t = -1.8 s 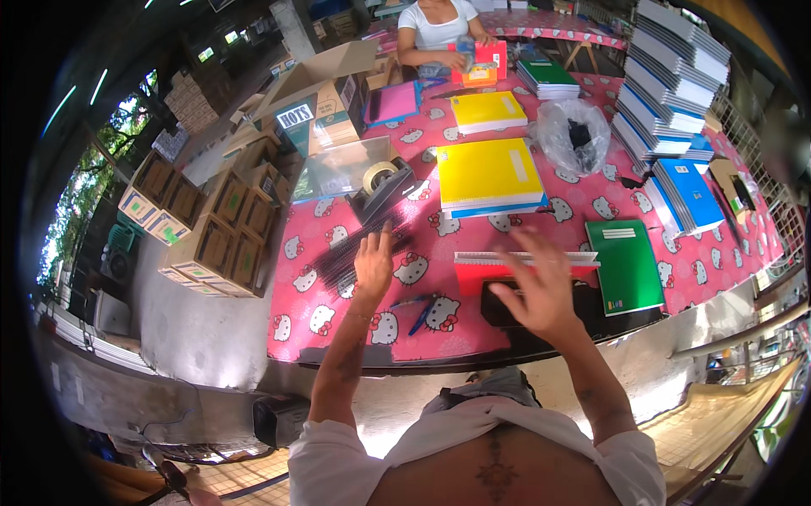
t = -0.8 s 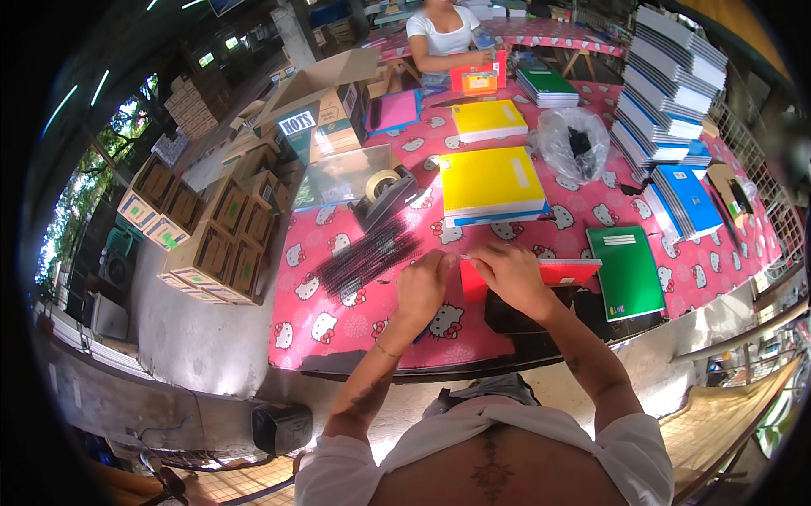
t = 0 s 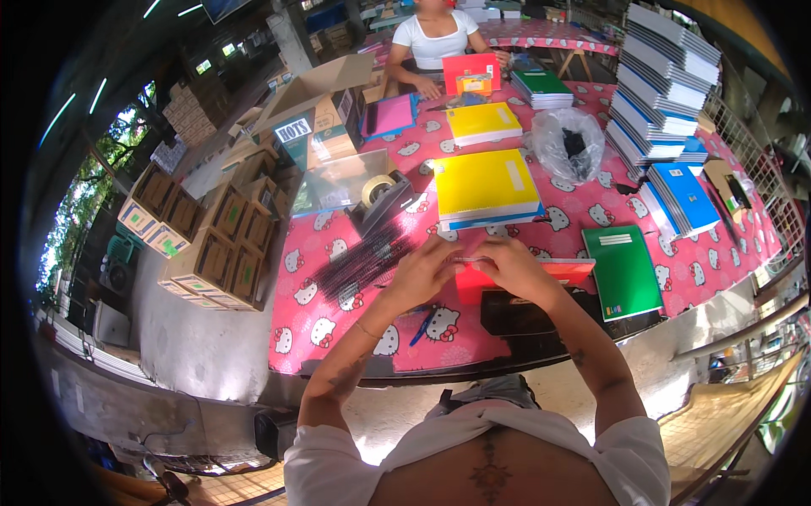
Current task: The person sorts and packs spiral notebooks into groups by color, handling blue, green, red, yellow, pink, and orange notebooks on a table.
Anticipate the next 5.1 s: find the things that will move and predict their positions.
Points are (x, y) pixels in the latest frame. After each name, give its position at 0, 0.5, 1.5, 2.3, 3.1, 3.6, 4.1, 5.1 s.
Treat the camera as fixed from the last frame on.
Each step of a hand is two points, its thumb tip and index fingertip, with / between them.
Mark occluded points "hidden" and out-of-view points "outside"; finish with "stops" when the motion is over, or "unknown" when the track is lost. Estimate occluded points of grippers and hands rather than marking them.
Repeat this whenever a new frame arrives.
red spiral notebook: (537, 273) (517, 271) (518, 272) (531, 275) (529, 273) (526, 269) (503, 269) (516, 266)
black spiral coil: (459, 259) (468, 256) (476, 259) (498, 261) (509, 257) (509, 255) (494, 256) (519, 249)
left hand: (460, 264)/(459, 253) (473, 266)/(465, 238) (486, 258)/(458, 220) (509, 275)/(493, 228) (518, 286)/(504, 253) (516, 266)/(498, 228) (538, 291)/(531, 247) (578, 293)/(571, 251)
right hand: (478, 264)/(477, 259) (506, 264)/(500, 256) (509, 270)/(497, 260) (512, 277)/(508, 230) (553, 279)/(547, 268) (551, 274)/(545, 259) stops

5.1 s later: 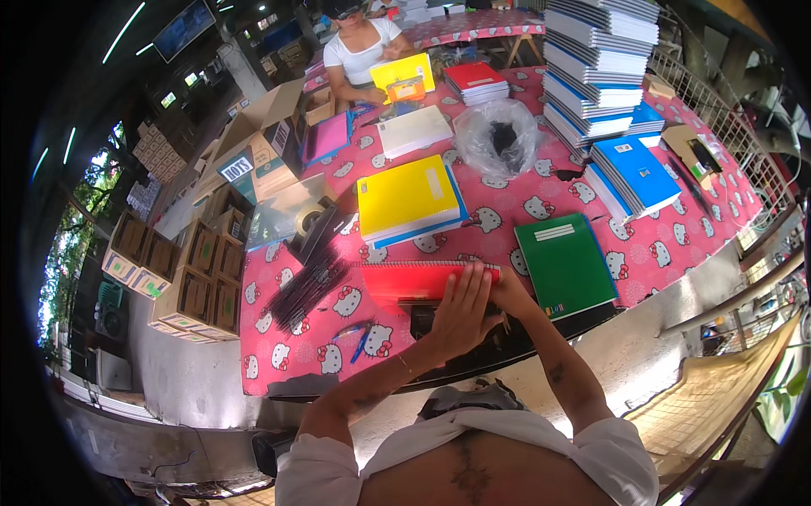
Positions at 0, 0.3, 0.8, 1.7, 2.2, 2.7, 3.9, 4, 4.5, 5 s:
red spiral notebook: (430, 281) (447, 286) (459, 296) (465, 292) (456, 293) (584, 235) (569, 268) stops
yellow spiral notebook: (407, 196) (407, 196) (407, 196) (407, 196) (407, 196) (410, 192) (464, 267) (465, 272) (440, 290) (431, 286)
blue-handled pliers: (359, 336) (359, 336) (363, 330) (373, 316) (365, 300) (358, 338) stops
black spiral coil: (430, 264) (441, 271) (455, 286) (457, 280) (454, 280) (553, 234) hidden hidden hidden hidden
left hand: (501, 302)/(486, 259) (461, 315)/(438, 279) (365, 337)/(356, 317) (358, 300)/(376, 302) (365, 311)/(369, 296) (403, 233)/(406, 218) (431, 238)/(434, 232) (434, 248)/(439, 239) (396, 298)/(387, 273) (330, 282)/(325, 275)
right hand: (476, 288)/(469, 270) (479, 296)/(480, 285) (419, 338)/(406, 320) (393, 283)/(397, 276) (421, 285)/(416, 273) (557, 256)/(550, 251) (499, 292)/(501, 275) (498, 295)/(501, 279) (470, 304)/(485, 280) (470, 289)/(506, 251)

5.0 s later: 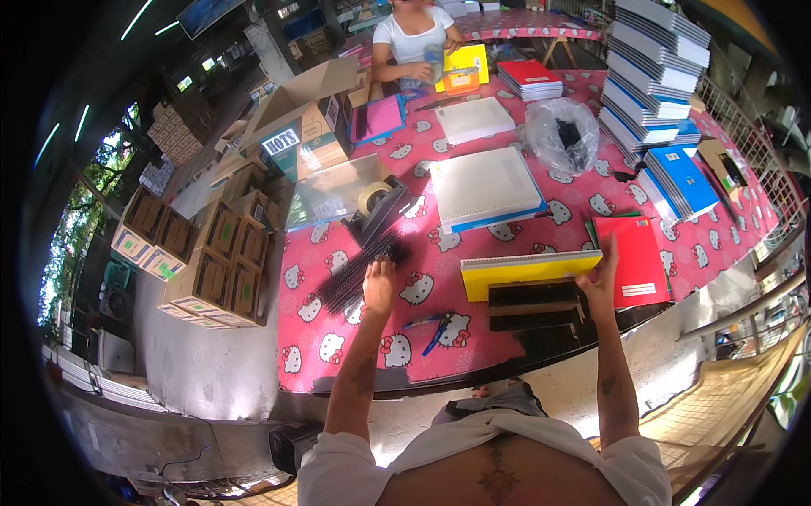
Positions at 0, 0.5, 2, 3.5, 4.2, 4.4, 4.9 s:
yellow spiral notebook: (530, 272) (547, 270) (531, 270) (527, 266) (526, 267) (533, 265) (516, 265)
black spiral coil: (378, 261) (460, 256) (479, 252) (489, 254) (508, 248) (518, 249) (519, 249)
left hand: (397, 265)/(392, 256) (456, 272)/(454, 260) (488, 266)/(478, 234) (524, 294)/(512, 254) (538, 286)/(527, 248) (536, 266)/(525, 223) (557, 284)/(554, 238)
right hand: (574, 275)/(605, 242) (485, 261)/(482, 252) (513, 262)/(502, 252) (528, 263)/(524, 241) (559, 270)/(553, 255) stops

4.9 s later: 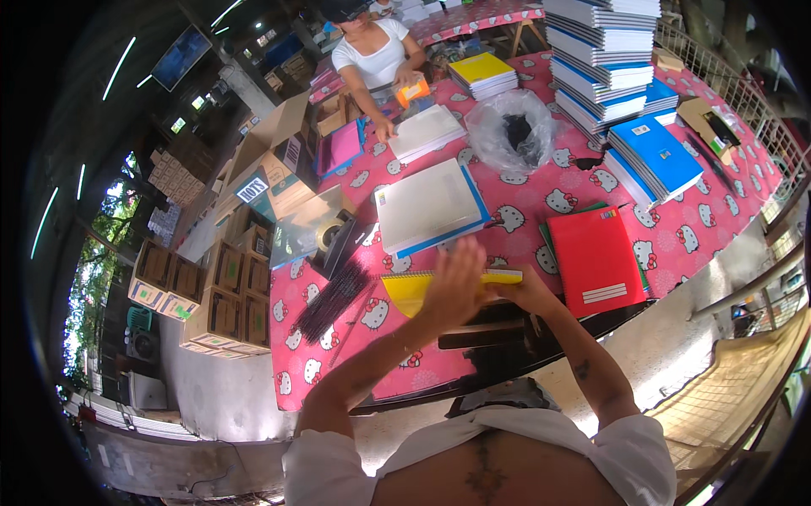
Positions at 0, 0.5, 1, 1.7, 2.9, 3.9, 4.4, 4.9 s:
yellow spiral notebook: (446, 287) (445, 286) (500, 288) (478, 287) (608, 265) stops
white spiral notebook: (427, 206) (427, 206) (427, 206) (427, 206) (423, 201) (478, 253) (491, 274) (500, 282)
blue-handled pliers: (385, 347) (385, 347) (399, 353) (408, 330) (383, 350) stops
black spiral coil: (446, 272) (451, 269) (513, 280) (472, 273) (635, 251) hidden hidden hidden
left hand: (492, 301)/(478, 256) (515, 297)/(500, 253) (412, 350)/(393, 328) (390, 328)/(406, 319) (423, 235)/(422, 226) (428, 227)/(428, 219) (437, 269)/(436, 259) (446, 276)/(446, 268)
right hand: (488, 288)/(484, 274) (493, 285)/(490, 274) (494, 353)/(502, 328) (414, 292)/(415, 283) (527, 283)/(533, 251) (519, 275)/(520, 256) (516, 291)/(517, 280) (514, 302)/(517, 287)

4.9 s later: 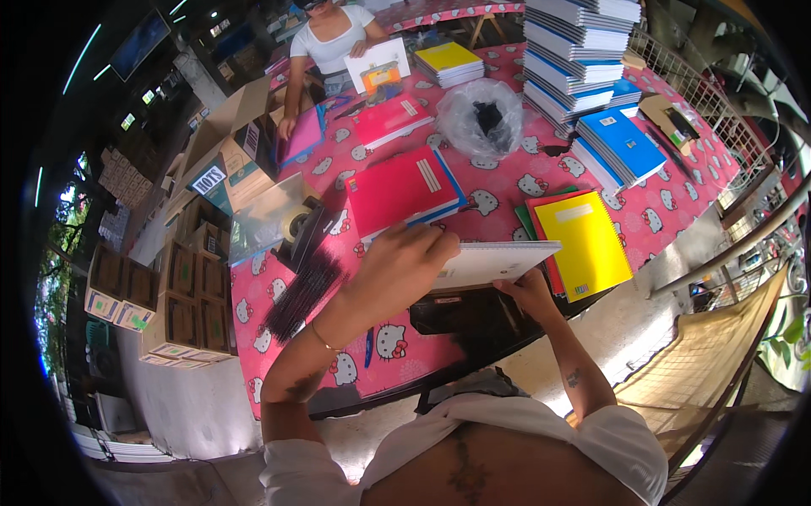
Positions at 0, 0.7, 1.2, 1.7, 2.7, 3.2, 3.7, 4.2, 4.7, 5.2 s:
white spiral notebook: (488, 263) (445, 280) (446, 282) (444, 284) (448, 270) (440, 282) (425, 286) (431, 282) stops
black spiral coil: hidden (315, 343) (359, 294) (362, 285) (356, 276) (372, 275) (379, 281) (386, 275) (395, 275) (374, 278)
left hand: (443, 258)/(444, 250) (345, 301)/(336, 289) (359, 305)/(358, 292) (360, 296)/(357, 286) (359, 282)/(360, 271) (376, 281)/(372, 274) (382, 290)/(375, 271) (409, 291)/(374, 257) (413, 282)/(379, 249) (434, 291)/(411, 253)
right hand: (496, 284)/(497, 269) (481, 288)/(489, 260) (387, 291)/(377, 276) (382, 282)/(382, 276) (375, 288)/(375, 279) (413, 278)/(410, 275) (415, 282)/(409, 273) (438, 280)/(427, 264) stops

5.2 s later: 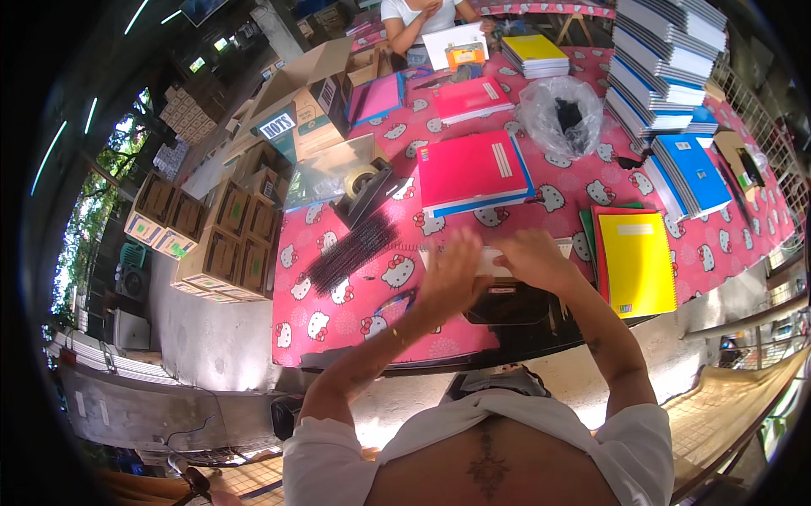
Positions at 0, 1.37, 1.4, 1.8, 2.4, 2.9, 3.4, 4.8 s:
white spiral notebook: (494, 261) (497, 259) (486, 260) (486, 259) (492, 258) (525, 265) (542, 270) (643, 260)
blue-handled pliers: (399, 301) (399, 301) (399, 301) (399, 301) (399, 301) (423, 295) (451, 286) (409, 302)
black spiral coil: (433, 247) (473, 241) (484, 243) (486, 244) (503, 246) (525, 251) (539, 258) (606, 269)
left hand: (488, 274)/(475, 231) (509, 311)/(509, 268) (510, 312)/(511, 270) (531, 286)/(528, 240) (551, 304)/(535, 259) (417, 302)/(408, 287) (433, 278)/(450, 272) (461, 192)/(463, 186)
right hand: (497, 261)/(494, 247) (532, 268)/(524, 254) (530, 268)/(522, 253) (530, 270)/(523, 255) (537, 271)/(534, 257) (477, 305)/(470, 288) (468, 250)/(474, 247) (584, 246)/(572, 222)

